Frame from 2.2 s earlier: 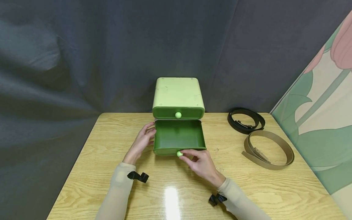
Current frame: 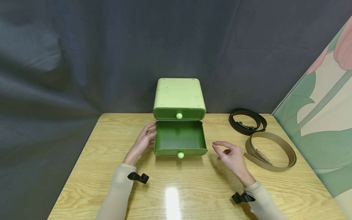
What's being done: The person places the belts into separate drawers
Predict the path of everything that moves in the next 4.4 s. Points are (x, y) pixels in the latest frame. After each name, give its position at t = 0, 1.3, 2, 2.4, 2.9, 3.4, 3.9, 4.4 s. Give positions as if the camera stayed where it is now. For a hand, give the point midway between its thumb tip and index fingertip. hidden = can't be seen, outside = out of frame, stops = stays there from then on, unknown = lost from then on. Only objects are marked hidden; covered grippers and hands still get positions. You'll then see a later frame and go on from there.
tan woven belt: (271, 151) (271, 151) (271, 151) (270, 150) (270, 150) (270, 149) (268, 141) (265, 140)
right hand: (217, 145) (240, 144) (254, 147) (257, 154) (261, 155) (264, 150) (269, 146) (269, 143)

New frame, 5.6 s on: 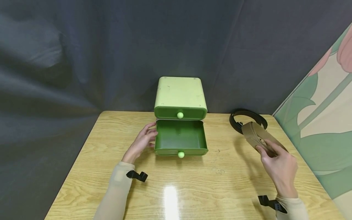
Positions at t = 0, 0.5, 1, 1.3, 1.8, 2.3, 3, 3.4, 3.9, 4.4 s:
tan woven belt: (263, 139) (260, 139) (253, 139) (250, 137) (245, 138) (241, 137) (232, 138) (227, 138) (220, 138) (211, 140)
right hand: (265, 144) (262, 145) (254, 147) (251, 148) (247, 148) (245, 149) (238, 151) (232, 152) (225, 152) (218, 156)

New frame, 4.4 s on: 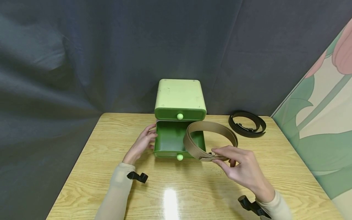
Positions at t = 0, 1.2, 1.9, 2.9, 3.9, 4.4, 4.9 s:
tan woven belt: (211, 141) (187, 144) (184, 142) (182, 139) stops
right hand: (217, 157) (199, 156) (197, 153) (195, 148) (194, 147) stops

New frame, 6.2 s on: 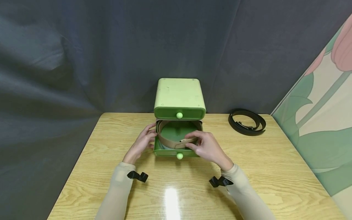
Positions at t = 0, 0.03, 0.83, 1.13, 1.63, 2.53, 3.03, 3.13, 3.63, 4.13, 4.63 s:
right hand: (189, 143) (189, 143) (188, 145) (188, 144) (186, 145) (189, 142) (193, 144) (191, 148) (184, 160) stops

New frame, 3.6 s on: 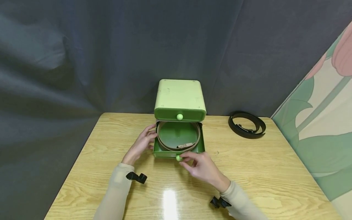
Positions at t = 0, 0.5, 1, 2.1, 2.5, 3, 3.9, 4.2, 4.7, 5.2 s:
right hand: (184, 162) (182, 161) (182, 160) (183, 155) (183, 154) (183, 153) (183, 150) (183, 148) (183, 145) (182, 142)

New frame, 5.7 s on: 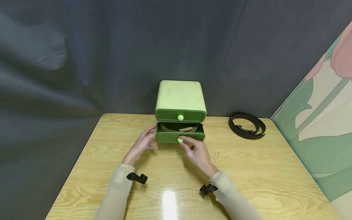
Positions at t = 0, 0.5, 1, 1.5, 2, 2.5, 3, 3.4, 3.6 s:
right hand: (183, 141) (183, 139) (183, 136) (183, 134) (183, 132) (183, 131) (182, 129) (184, 130) (185, 134)

